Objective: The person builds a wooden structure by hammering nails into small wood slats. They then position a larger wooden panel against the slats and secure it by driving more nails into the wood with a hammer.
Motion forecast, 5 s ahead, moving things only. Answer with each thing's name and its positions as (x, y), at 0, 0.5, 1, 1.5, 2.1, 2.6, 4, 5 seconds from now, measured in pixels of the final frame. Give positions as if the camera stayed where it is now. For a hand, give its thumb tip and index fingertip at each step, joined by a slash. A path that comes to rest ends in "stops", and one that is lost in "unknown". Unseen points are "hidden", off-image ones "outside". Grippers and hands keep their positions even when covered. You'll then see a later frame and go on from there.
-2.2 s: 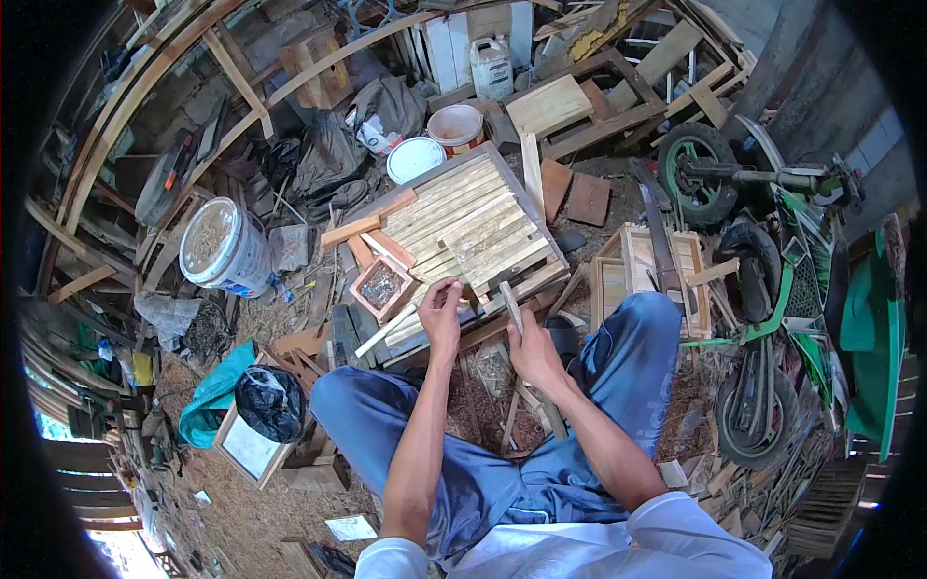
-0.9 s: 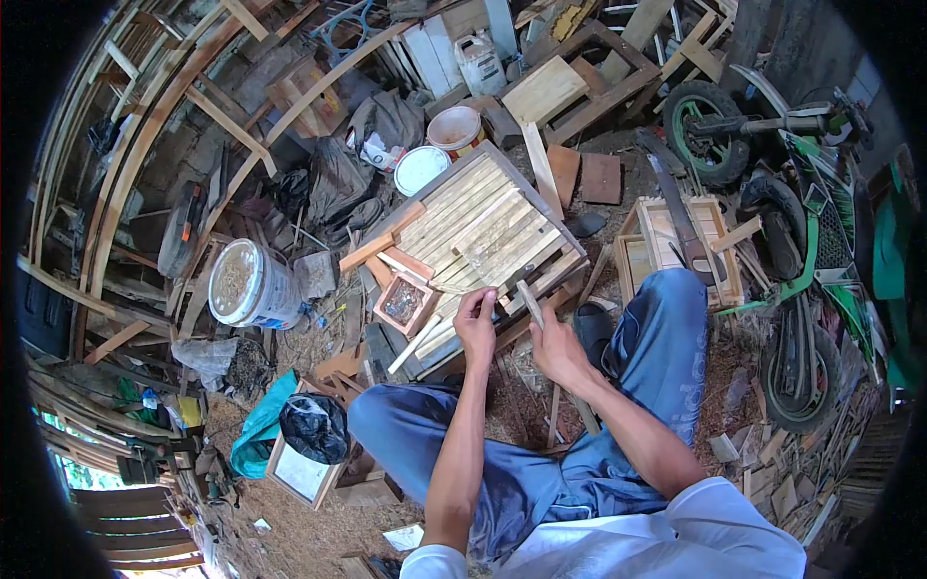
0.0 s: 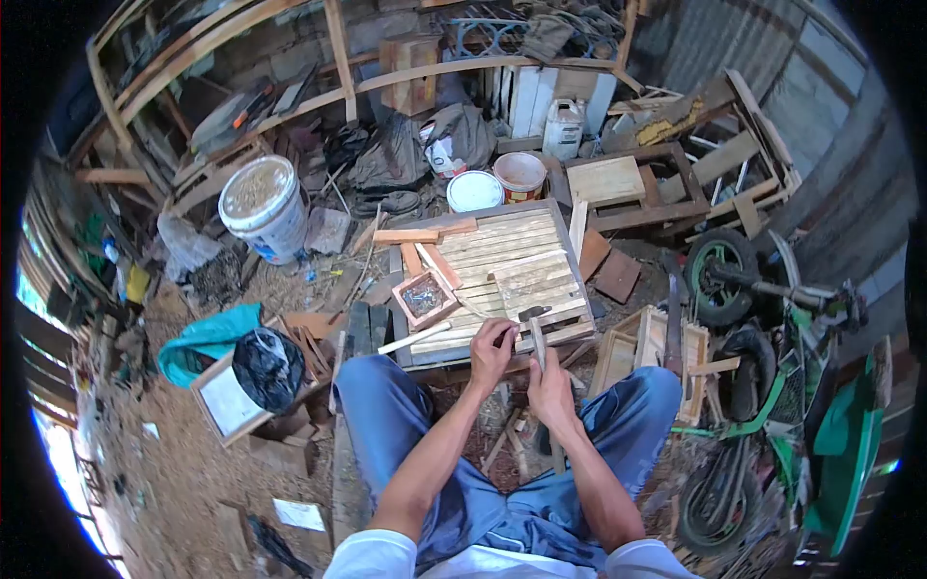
hammer with wooden handle: (545, 379) (542, 365) (541, 364) (542, 366) (545, 362) stops

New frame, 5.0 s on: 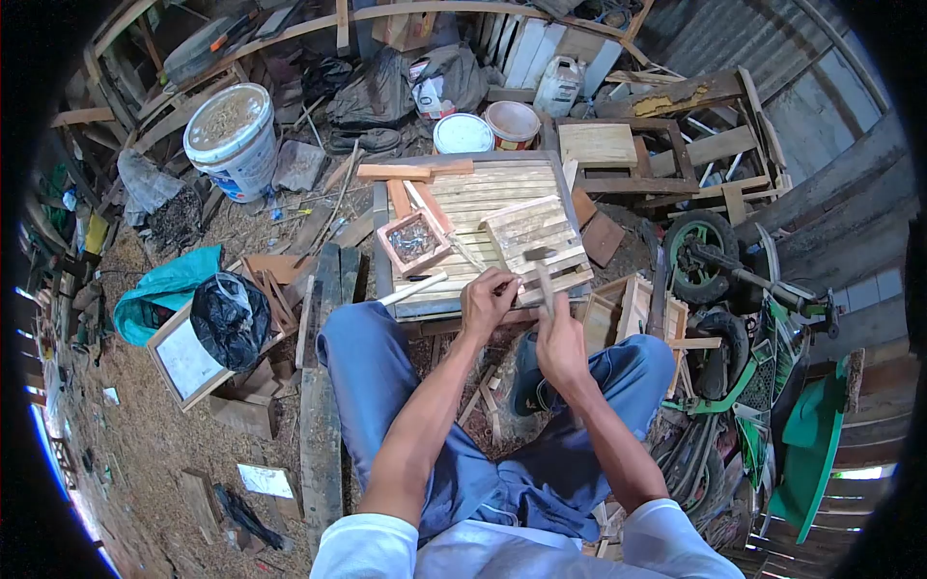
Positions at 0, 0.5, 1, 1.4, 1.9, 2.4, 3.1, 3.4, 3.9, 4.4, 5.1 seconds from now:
hammer with wooden handle: (555, 321) (571, 335) (557, 341) (578, 346) (606, 308) (611, 308) (612, 345) (618, 346) (610, 343) (621, 338) (617, 338)
small slatted wooden panel: (536, 250) (540, 246) (542, 248) (554, 256) (560, 252) (572, 259) (568, 253) (559, 251) stops
left hand: (517, 283)/(514, 276) (519, 281)/(516, 277) (498, 225)/(489, 202) (506, 242)/(484, 238) (527, 292)/(500, 290) (550, 292)/(528, 272) (586, 293)/(599, 270) (574, 299)/(599, 271) (572, 294)/(596, 271) (574, 295)/(595, 273) (593, 287)/(594, 273)
right hand: (541, 315)/(548, 306) (561, 311)/(566, 311) (541, 316)/(555, 312) (572, 326)/(581, 316) (607, 281)/(615, 268) (613, 287)/(621, 281) (612, 321)/(617, 316) (617, 322)/(617, 323) (605, 322)/(608, 327) (617, 319)/(622, 323) (612, 323)/(617, 326)

